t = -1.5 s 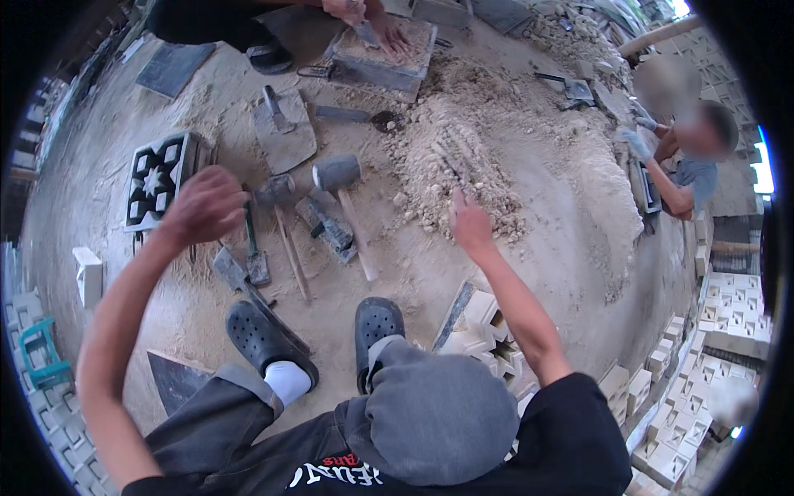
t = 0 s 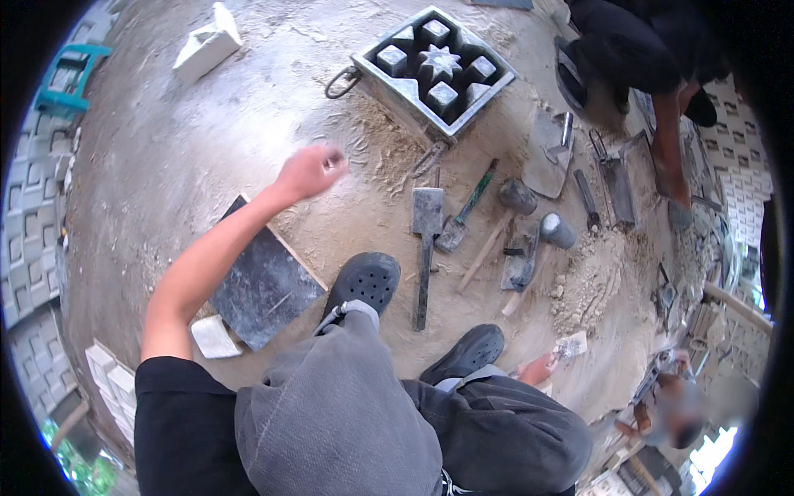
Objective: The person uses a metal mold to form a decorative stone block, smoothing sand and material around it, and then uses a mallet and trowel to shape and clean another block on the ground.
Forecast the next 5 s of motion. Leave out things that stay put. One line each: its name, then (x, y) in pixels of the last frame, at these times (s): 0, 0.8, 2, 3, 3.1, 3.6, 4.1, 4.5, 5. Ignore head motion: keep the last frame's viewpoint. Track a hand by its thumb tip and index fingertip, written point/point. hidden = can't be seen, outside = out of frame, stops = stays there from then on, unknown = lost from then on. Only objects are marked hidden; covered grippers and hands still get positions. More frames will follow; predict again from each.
square metal mold with star pattern: (435, 69) (435, 69) (438, 74) (450, 89) (446, 87) (436, 88) (445, 90) (442, 91) (432, 90)
small wooden-handled trowel: (562, 352) (529, 351) (542, 300) stops
left hand: (344, 162)/(338, 159) (379, 43)/(386, 58) (362, 69)/(367, 69) (368, 93)/(372, 93) (370, 96)/(374, 96) (367, 94)/(364, 93) (360, 93)/(361, 91) (361, 96)/(364, 97) (390, 18)/(401, 29)
right hand: (551, 352)/(557, 355) (523, 343)/(545, 336) (441, 169)/(447, 162) (476, 173)/(473, 172) (480, 172)/(477, 170) (458, 186)/(458, 179) (460, 183)/(460, 174) (454, 182)/(458, 173) (494, 128)/(494, 122)

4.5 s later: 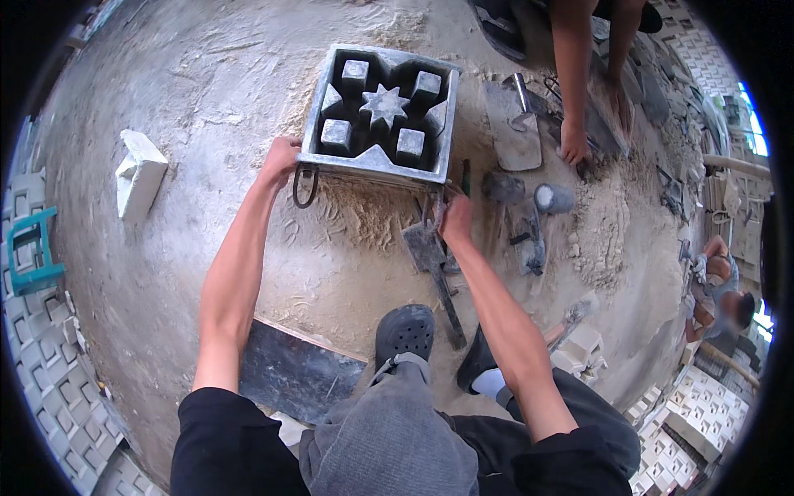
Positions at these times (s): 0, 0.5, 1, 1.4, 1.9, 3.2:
square metal mold with star pattern: (382, 112) (372, 115) (374, 123) (383, 123) (362, 136) (398, 151)
left hand: (306, 153)/(310, 152) (293, 62)/(310, 65) (330, 66)/(330, 68) (336, 63)/(335, 65) (314, 80)/(313, 79) (331, 89)/(333, 98)
right hand: (436, 200)/(436, 188) (451, 123)/(447, 115) (436, 97)/(435, 93) (443, 94)/(435, 94) (428, 101)/(426, 100) (535, 252)/(533, 228)

